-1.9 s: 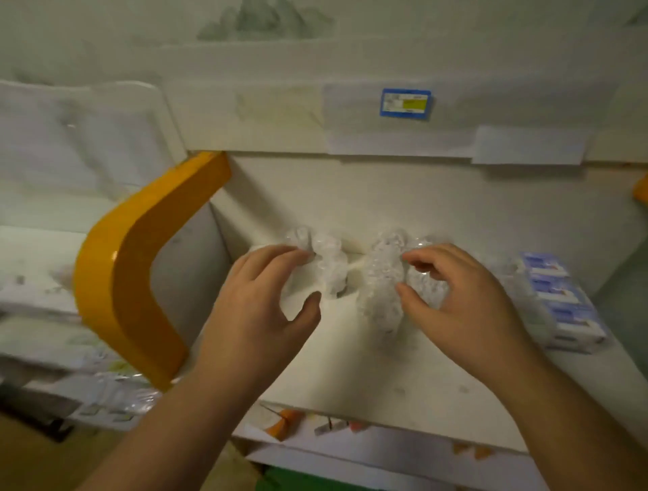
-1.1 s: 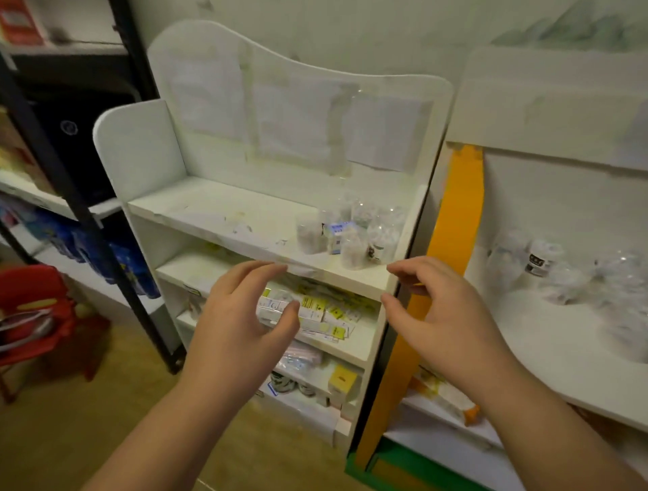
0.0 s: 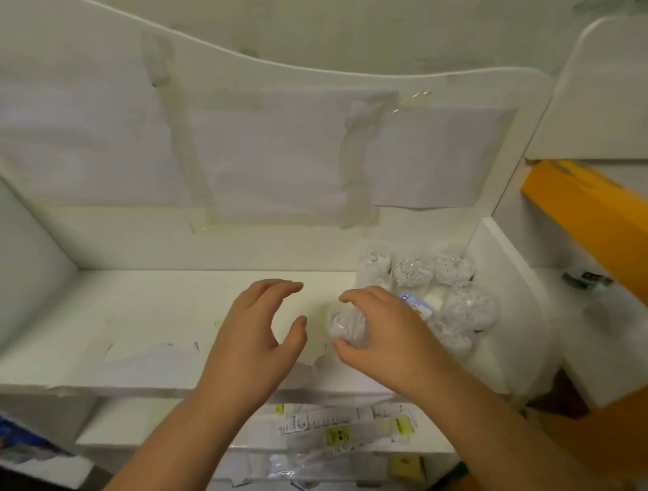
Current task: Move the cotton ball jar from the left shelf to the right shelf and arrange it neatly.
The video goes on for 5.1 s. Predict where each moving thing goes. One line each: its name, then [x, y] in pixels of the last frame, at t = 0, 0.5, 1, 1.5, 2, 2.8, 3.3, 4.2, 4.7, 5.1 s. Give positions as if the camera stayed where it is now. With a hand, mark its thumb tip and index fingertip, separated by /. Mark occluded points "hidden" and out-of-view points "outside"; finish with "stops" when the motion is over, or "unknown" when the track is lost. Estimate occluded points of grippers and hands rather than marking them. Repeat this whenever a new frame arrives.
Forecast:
small clear jar of white floss picks: [347, 326] [418, 303] [473, 325] outside outside outside outside outside stops
small clear jar with black label: [373, 280] [375, 293] [358, 285] outside outside outside outside stops
left hand: [302, 319]/[302, 285] [370, 305]/[376, 268] [365, 302]/[360, 263] outside outside outside outside outside outside outside
right hand: [334, 338]/[336, 295] [393, 311]/[420, 268] [451, 338]/[475, 286] outside outside outside outside outside outside outside

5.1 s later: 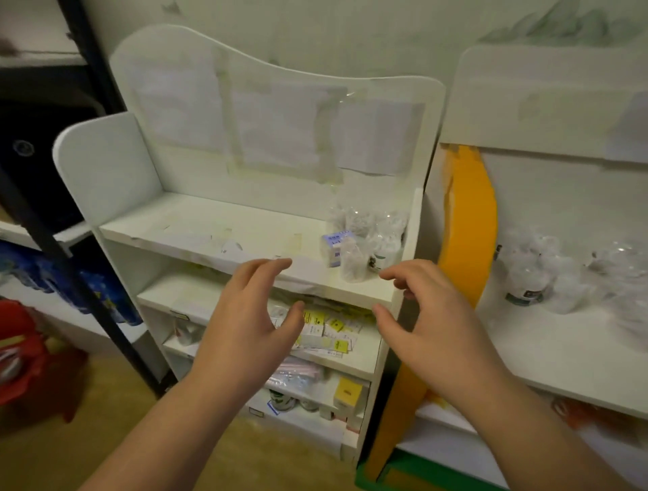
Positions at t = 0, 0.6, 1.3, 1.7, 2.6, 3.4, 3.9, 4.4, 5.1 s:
small clear jar of white floss picks: [337, 219] [337, 219] [339, 211] [304, 201] [281, 183] [502, 376] [645, 359] [630, 326] [590, 309]
round clear jar with yellow label: [359, 222] [359, 222] [359, 222] [354, 217] [336, 191] [635, 429] outside outside outside
left hand: [303, 301]/[293, 254] [294, 228]/[294, 199] [340, 218]/[340, 201] [307, 206]/[309, 186] [282, 191]/[285, 167] [514, 403]/[528, 352] outside outside/[647, 305] [610, 329]/[583, 288]
right hand: [373, 306]/[374, 273] [336, 232]/[340, 212] [336, 233]/[344, 218] [339, 212]/[352, 196] [321, 188]/[339, 167] [606, 437]/outside outside outside outside

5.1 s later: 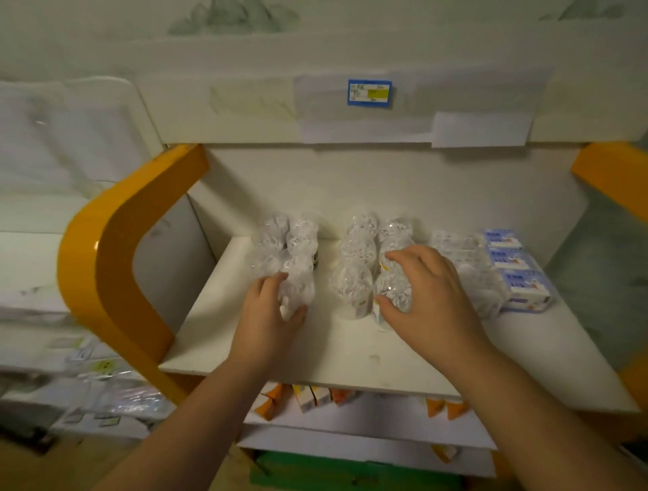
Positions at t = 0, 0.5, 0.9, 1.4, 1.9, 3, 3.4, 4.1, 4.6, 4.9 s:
blue and white floss pick box: [97, 266] [97, 266] [97, 266] [97, 266] [97, 266] [21, 234] outside outside [138, 351] [188, 287]
small clear jar of white floss picks: [103, 281] [103, 281] [103, 281] [103, 281] [103, 281] [100, 278] [52, 258] [60, 450] [259, 386] [261, 325]
left hand: [305, 308]/[285, 273] [209, 342]/[184, 299] outside outside outside outside outside outside [114, 389]/[108, 335] [170, 318]/[163, 269]
right hand: [383, 300]/[389, 258] [287, 300]/[291, 254] [43, 352]/[44, 297] outside outside/[9, 250] [59, 278]/[83, 253] [5, 260]/[26, 230] outside/[9, 402] [215, 398]/[245, 350] [227, 329]/[247, 294]

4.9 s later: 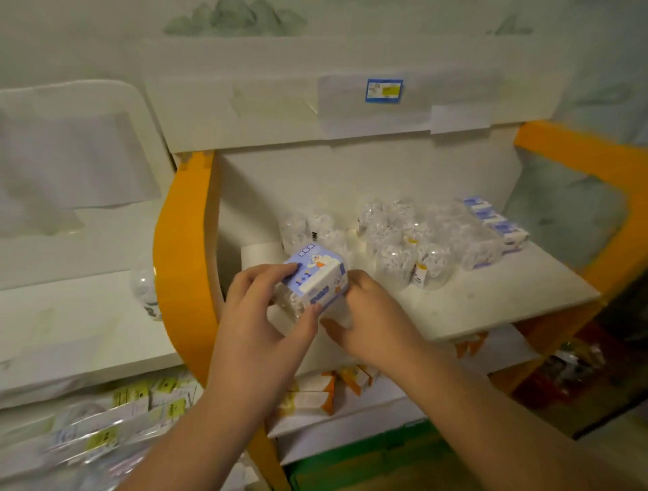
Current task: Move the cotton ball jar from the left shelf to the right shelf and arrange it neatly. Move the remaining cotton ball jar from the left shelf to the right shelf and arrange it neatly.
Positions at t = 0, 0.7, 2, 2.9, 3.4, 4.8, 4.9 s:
blue and white floss pick box: [312, 279] [346, 238] [567, 254] hidden hidden hidden hidden
small clear jar of white floss picks: [339, 312] [320, 299] stops
round clear jar with white label: [148, 294] [148, 294] [148, 294] [148, 294] [148, 294] [135, 287] [133, 290]
left hand: [317, 308]/[301, 262] [368, 254]/[355, 218] [554, 256]/[536, 229] outside outside [37, 291]/[45, 259] [53, 283]/[60, 253]
right hand: [324, 319]/[326, 285] [395, 277]/[392, 250] [603, 238]/[597, 212] [339, 408]/[319, 358] outside/[18, 468] [105, 293]/[119, 261] [100, 295]/[116, 264]

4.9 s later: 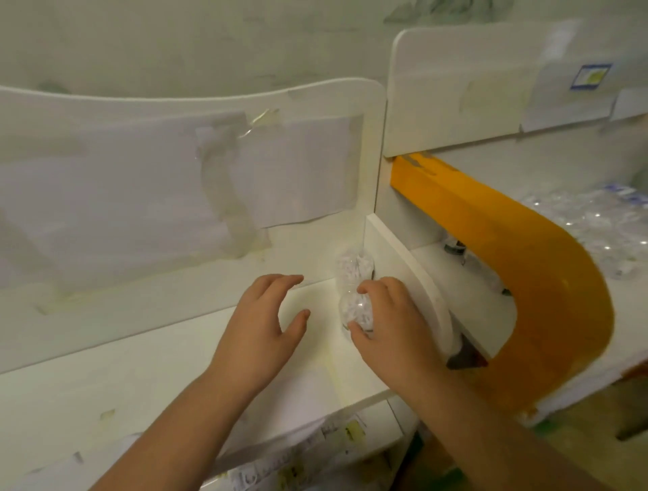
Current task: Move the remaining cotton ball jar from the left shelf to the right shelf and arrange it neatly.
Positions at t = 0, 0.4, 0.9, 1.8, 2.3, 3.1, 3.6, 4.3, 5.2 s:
small clear jar of white floss picks: [573, 278] [573, 278] [573, 278] [573, 278] [573, 278] [573, 278] [573, 278] [564, 278] [562, 286]
small clear jar of white floss picks: [551, 305] [551, 305] [551, 305] [551, 305] [551, 305] [551, 305] [551, 297] [552, 285] [546, 285]
round clear jar with white label: [356, 312] [373, 322] [395, 327] outside outside outside outside outside outside
round clear jar of white floss picks: [354, 269] [360, 270] [318, 293] outside outside [636, 280] [638, 286] stops
left hand: [306, 313]/[303, 278] [370, 287]/[355, 244] [339, 308]/[316, 258] outside outside outside outside/[647, 237] [588, 291]/[564, 259] [495, 232]/[473, 231]
right hand: [346, 321]/[356, 285] [361, 334]/[377, 296] [386, 344]/[406, 299] outside outside outside outside [608, 280]/[564, 249] [536, 231]/[496, 209]

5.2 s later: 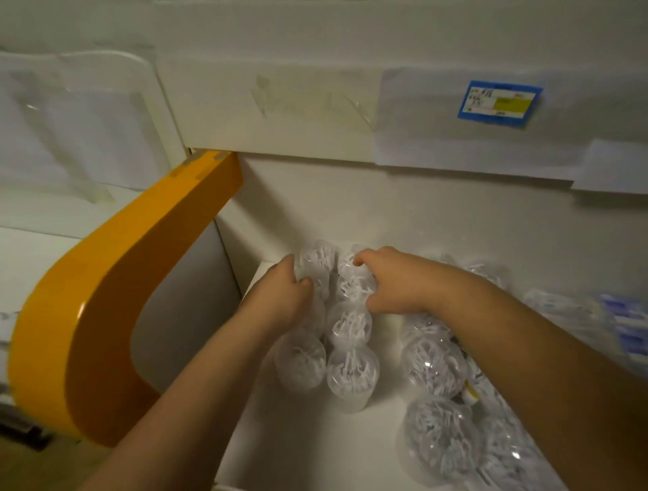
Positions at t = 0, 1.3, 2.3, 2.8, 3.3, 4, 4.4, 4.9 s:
left hand: [306, 277]/[301, 266] [454, 321]/[455, 287] [625, 454]/[571, 344] [619, 419]/[608, 379] [598, 401]/[596, 359] [611, 313]/outside [630, 318]/outside [637, 379]/[640, 331]
right hand: [369, 301]/[352, 255] [495, 326]/[494, 268] outside outside outside outside outside outside

